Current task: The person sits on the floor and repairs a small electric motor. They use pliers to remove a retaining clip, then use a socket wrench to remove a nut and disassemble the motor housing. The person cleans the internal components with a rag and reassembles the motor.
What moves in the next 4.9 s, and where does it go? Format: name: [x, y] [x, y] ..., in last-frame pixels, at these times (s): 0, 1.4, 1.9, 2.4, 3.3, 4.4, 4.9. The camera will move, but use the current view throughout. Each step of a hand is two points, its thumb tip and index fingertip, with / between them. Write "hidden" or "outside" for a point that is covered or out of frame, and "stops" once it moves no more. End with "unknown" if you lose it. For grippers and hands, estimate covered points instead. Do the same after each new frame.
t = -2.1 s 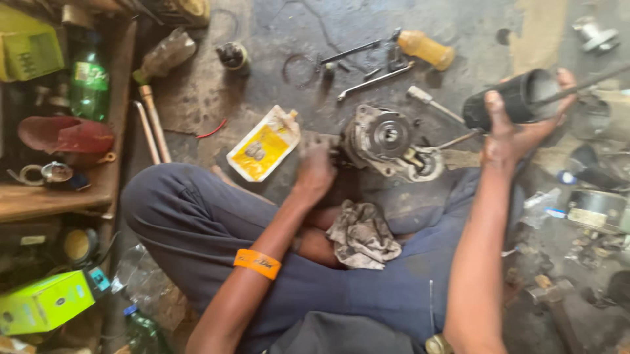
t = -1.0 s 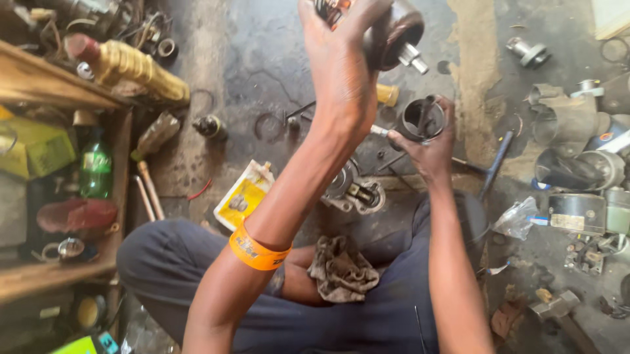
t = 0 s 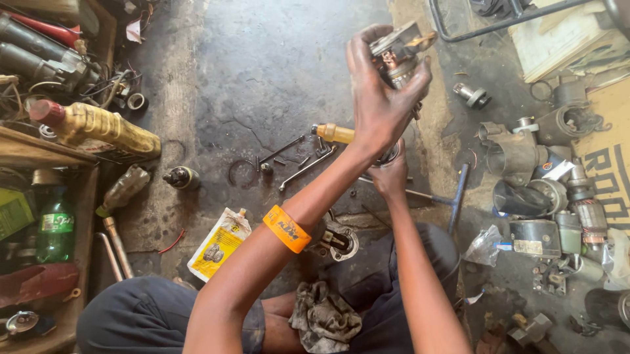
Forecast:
motor armature with brush holder and brass terminal: [401, 61] [456, 70] [436, 80] [430, 78] [431, 88] hidden hidden
left hand: [426, 65]/[386, 27] [439, 84]/[479, 45] [411, 93]/[440, 70] [456, 99]/[464, 80] [476, 58]/[466, 58] unknown
right hand: [354, 152]/[384, 124] [350, 156]/[383, 127] [348, 154]/[381, 122] [347, 158]/[381, 128] [347, 169]/[368, 132] [358, 179]/[369, 145] [362, 180]/[370, 146]

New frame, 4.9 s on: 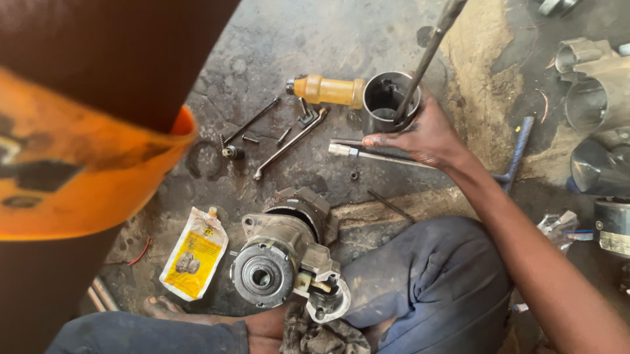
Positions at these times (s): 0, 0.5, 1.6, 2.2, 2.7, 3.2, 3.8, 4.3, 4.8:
motor armature with brush holder and brass terminal: hidden outside [485, 28] [479, 67] [471, 95] [466, 104] [483, 96] [480, 98] [493, 108]
black cylindrical motor housing: [391, 101] [377, 113] [380, 113] [389, 78] [393, 98] hidden hidden hidden hidden
long dark metal rod tool: [427, 57] [396, 102] [398, 108] hidden hidden hidden hidden hidden hidden
right hand: [368, 146]/[379, 92] [358, 153]/[372, 90] [361, 149]/[368, 100] [370, 114]/[373, 90] [374, 123]/[395, 112] [446, 64]/[392, 74] [508, 66]/[402, 86] [525, 34]/[412, 59] [554, 47]/[440, 54]

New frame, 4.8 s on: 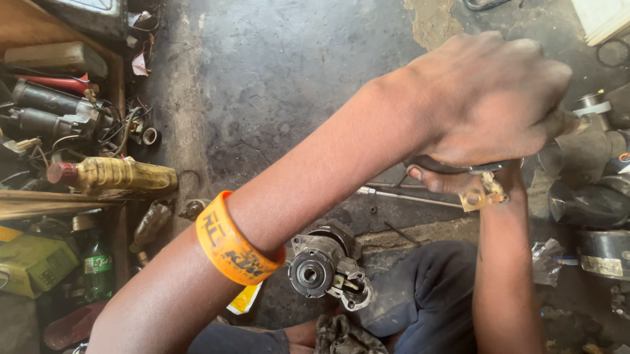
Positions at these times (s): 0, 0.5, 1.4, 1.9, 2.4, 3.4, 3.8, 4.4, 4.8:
motor armature with brush holder and brass terminal: [463, 165] [458, 176] [447, 171] [446, 157] [443, 151] [443, 148] [450, 156] [448, 164] [439, 152]
left hand: [555, 117]/[532, 103] [551, 126]/[528, 102] [497, 118]/[490, 127] [502, 104]/[507, 113] [502, 97]/[489, 107] [484, 101]/[469, 118] [506, 105]/[504, 116] [494, 120]/[501, 128] [494, 109]/[499, 120]
right hand: [509, 123]/[435, 123] [499, 143]/[441, 128] [399, 167]/[424, 87] [388, 172]/[407, 104] [398, 159]/[413, 113] [369, 180]/[378, 154] [391, 178]/[407, 145] [382, 183]/[398, 139] [382, 171]/[400, 122]

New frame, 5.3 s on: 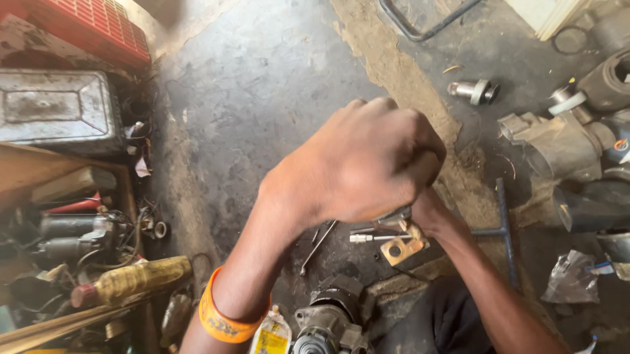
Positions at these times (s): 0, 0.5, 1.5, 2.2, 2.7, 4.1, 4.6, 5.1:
motor armature with brush holder and brass terminal: [394, 214] [433, 188] [492, 169] [479, 163] [463, 198] [436, 242] [395, 270] [418, 258]
left hand: [424, 154]/[415, 171] [459, 125]/[449, 126] [514, 113]/[520, 117] [504, 111]/[493, 134] [484, 138]/[465, 159] [463, 189]/[431, 193] [418, 214]/[406, 225] [434, 196]/[416, 205]
right hand: [368, 221]/[374, 171] [389, 238]/[386, 193] [466, 196]/[498, 171] [463, 181]/[482, 163] [467, 219]/[475, 206] [468, 277]/[463, 235] [384, 269]/[415, 251] [409, 250]/[436, 238]

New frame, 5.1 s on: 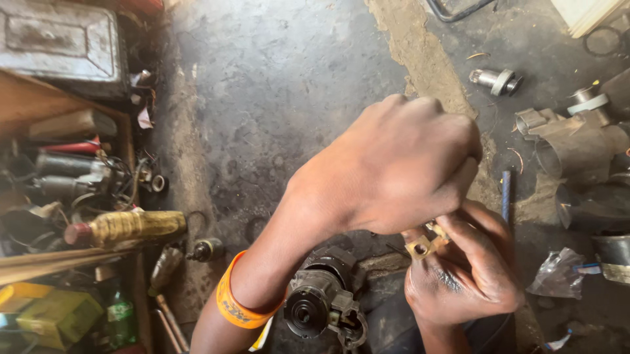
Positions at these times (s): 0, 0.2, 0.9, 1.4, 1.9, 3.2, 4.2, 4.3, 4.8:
motor armature with brush holder and brass terminal: [425, 226] [430, 220] [416, 241] [403, 227] [397, 206] [428, 193] [427, 218] [428, 223] [431, 214]
left hand: [454, 165]/[432, 175] [460, 163]/[437, 166] [455, 182]/[438, 186] [431, 168]/[417, 195] [428, 158]/[418, 178] [479, 132]/[459, 124] [486, 154]/[463, 143] [486, 156]/[463, 148] [491, 142]/[465, 138]
right hand: [415, 220]/[446, 209] [415, 213]/[449, 197] [409, 243]/[434, 222] [430, 224]/[441, 199] [367, 213]/[381, 166] [363, 209]/[376, 171] [404, 216]/[419, 180] [400, 217]/[411, 190] [393, 210]/[412, 175]

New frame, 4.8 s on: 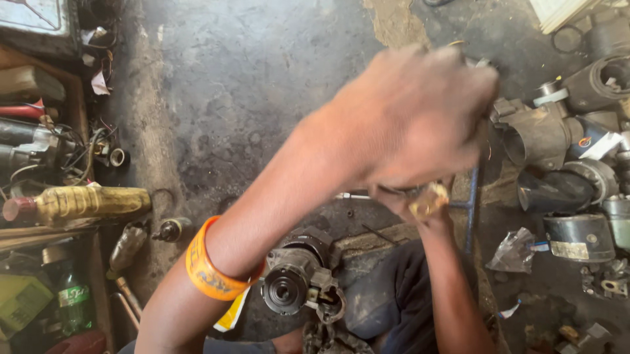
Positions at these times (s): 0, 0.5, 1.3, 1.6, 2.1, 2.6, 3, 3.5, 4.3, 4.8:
motor armature with brush holder and brass terminal: [413, 189] [428, 195] [434, 202] [444, 210] [420, 206] [410, 213] [429, 199] [420, 180] [437, 209] [428, 203]
left hand: [476, 119]/[450, 115] [469, 120]/[441, 130] [483, 150]/[455, 141] [503, 152]/[470, 151] [480, 145]/[449, 151] [463, 157]/[454, 145] [462, 153]/[444, 147] [470, 115]/[439, 130] [477, 159]/[451, 151] [434, 144]/[416, 166]
right hand: [369, 190]/[390, 155] [349, 197]/[368, 150] [371, 206]/[401, 146] [372, 204]/[405, 140] [373, 202]/[414, 131] [367, 212]/[428, 125] [376, 185]/[408, 126] [363, 186]/[383, 139] [368, 201]/[391, 156] [359, 197]/[377, 154]

